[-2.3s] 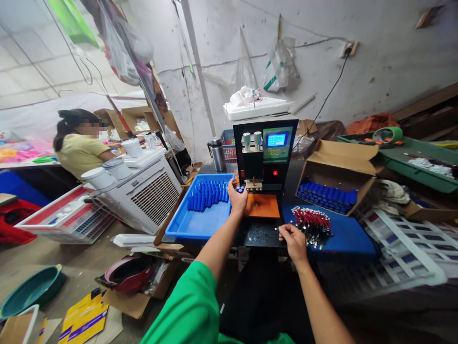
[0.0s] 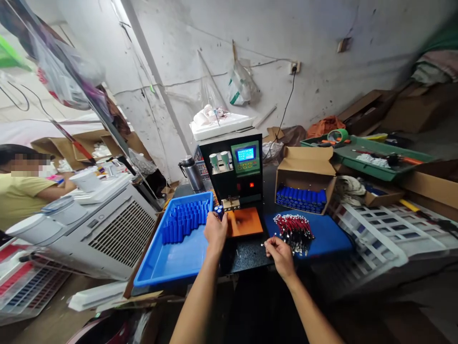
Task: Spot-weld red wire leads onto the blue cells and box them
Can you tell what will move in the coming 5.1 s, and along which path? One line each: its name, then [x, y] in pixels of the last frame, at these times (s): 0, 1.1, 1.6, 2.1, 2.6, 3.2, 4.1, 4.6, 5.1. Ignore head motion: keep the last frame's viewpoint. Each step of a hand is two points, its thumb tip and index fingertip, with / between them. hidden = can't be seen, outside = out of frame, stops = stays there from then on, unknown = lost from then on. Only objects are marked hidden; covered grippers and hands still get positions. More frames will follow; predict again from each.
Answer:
blue cylindrical cell: [218, 212] [233, 217] [233, 215] [233, 215] [233, 215] [236, 215] [236, 215] [235, 213] [236, 220]
red and black wire lead: [264, 245] [244, 216] hidden hidden hidden [245, 215] [242, 217] [241, 218] [248, 213]
left hand: [225, 213]/[218, 217] [238, 217]/[235, 222] [237, 216]/[237, 216] [237, 217]/[236, 217] [237, 217]/[237, 216] [232, 222]/[232, 218] [237, 224]/[237, 222] [237, 226]/[240, 216] [240, 222]/[239, 214]
right hand: [265, 241]/[266, 246] [246, 212]/[248, 215] [237, 208]/[238, 211] [237, 209]/[237, 211] [239, 209]/[239, 212] [243, 211]/[246, 217] [238, 219]/[241, 222] [243, 215]/[244, 219] [248, 210]/[249, 214]

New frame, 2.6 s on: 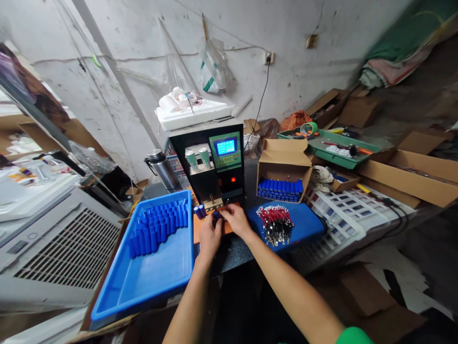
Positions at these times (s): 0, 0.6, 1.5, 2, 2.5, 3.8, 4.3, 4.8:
left hand: [220, 218]/[219, 217] [214, 225]/[214, 220] [220, 226]/[220, 224] [220, 228]/[223, 217] [223, 224]/[221, 215] [219, 219]/[219, 213] stops
right hand: [221, 210]/[221, 212] [226, 212]/[229, 217] [221, 220]/[224, 223] [226, 216]/[228, 220] [231, 210]/[232, 214] [220, 209]/[221, 213] stops

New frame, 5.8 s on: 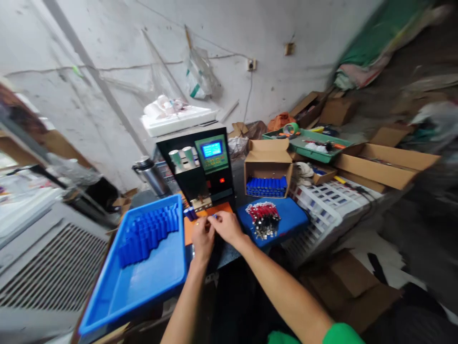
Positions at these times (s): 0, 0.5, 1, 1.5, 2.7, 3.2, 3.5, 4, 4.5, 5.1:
blue cylindrical cell: [215, 218] [263, 186] [277, 175] [278, 175] hidden hidden hidden hidden hidden hidden
blue cylindrical cell: [193, 213] [193, 213] [193, 213] [193, 213] [193, 213] [193, 213] [193, 213] [193, 213] [190, 222] [202, 217]
red and black wire lead: hidden hidden hidden hidden [267, 189] [229, 218] [217, 222] [222, 224] [223, 223] [210, 212]
left hand: [211, 223]/[210, 220] [218, 220]/[215, 217] [216, 219]/[214, 216] [218, 219]/[216, 216] [220, 224]/[218, 218] [229, 225]/[228, 223] [217, 227]/[218, 230] [186, 221]/[178, 216] [196, 223]/[196, 220] [208, 218]/[206, 213]
right hand: [207, 217]/[211, 223] [261, 187]/[259, 187] [277, 183]/[275, 175] [276, 183]/[275, 174] [265, 180]/[266, 183] [229, 204]/[231, 207] [220, 220]/[221, 219] [221, 224]/[222, 227] [223, 222]/[223, 225] [211, 209]/[213, 212]

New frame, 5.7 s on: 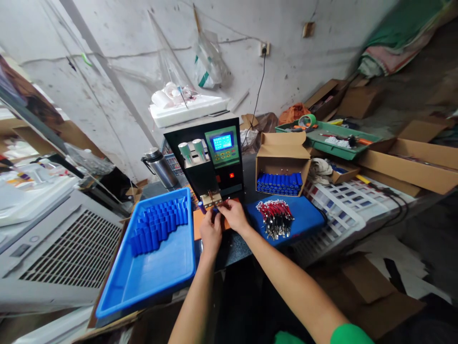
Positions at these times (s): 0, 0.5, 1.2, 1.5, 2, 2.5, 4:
left hand: [219, 213]/[217, 206] [219, 213]/[217, 206] [219, 212]/[217, 207] [219, 213]/[218, 209] [219, 216]/[216, 209] [224, 229]/[224, 228] [223, 213]/[222, 212]
right hand: [218, 205]/[218, 207] [218, 206]/[219, 207] [220, 207]/[220, 207] [222, 211]/[224, 215] [225, 209]/[229, 215] [226, 208]/[229, 215] [230, 206]/[231, 209]

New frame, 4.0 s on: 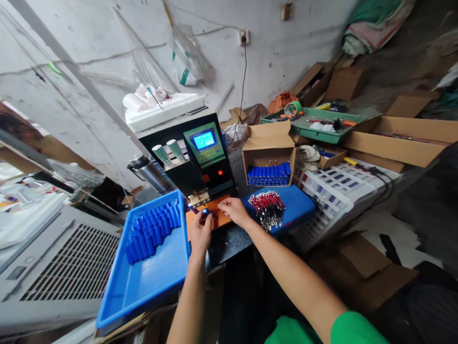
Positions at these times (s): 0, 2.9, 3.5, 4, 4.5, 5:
blue cylindrical cell: [205, 214] [206, 214] [240, 185] [278, 161] hidden hidden
right hand: [218, 205]/[220, 208] [209, 208]/[211, 213] [244, 185]/[242, 184] [277, 167]/[274, 164] [278, 177]/[275, 178] [273, 186]/[273, 188]

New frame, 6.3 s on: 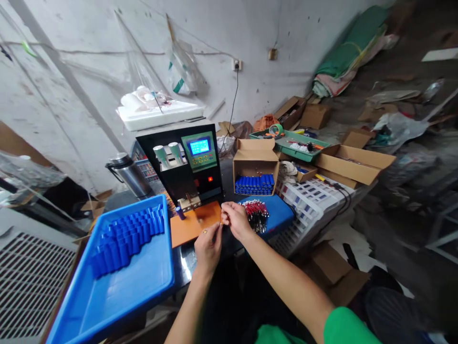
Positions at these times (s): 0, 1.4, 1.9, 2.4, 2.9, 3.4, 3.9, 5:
blue cylindrical cell: [180, 213] [180, 213] [174, 217] [196, 218] stops
red and black wire lead: [222, 219] [210, 231] [216, 225] [214, 214] [199, 211] hidden hidden [201, 216]
left hand: [221, 227]/[222, 223] [209, 232]/[210, 234] [184, 216]/[175, 210] [201, 219]/[200, 216] stops
right hand: [221, 205]/[224, 208] [209, 226]/[212, 229] [214, 224]/[218, 227] [214, 212]/[215, 215] [199, 210]/[199, 213] [198, 210]/[198, 213] [198, 210]/[198, 213] [200, 215]/[207, 220]

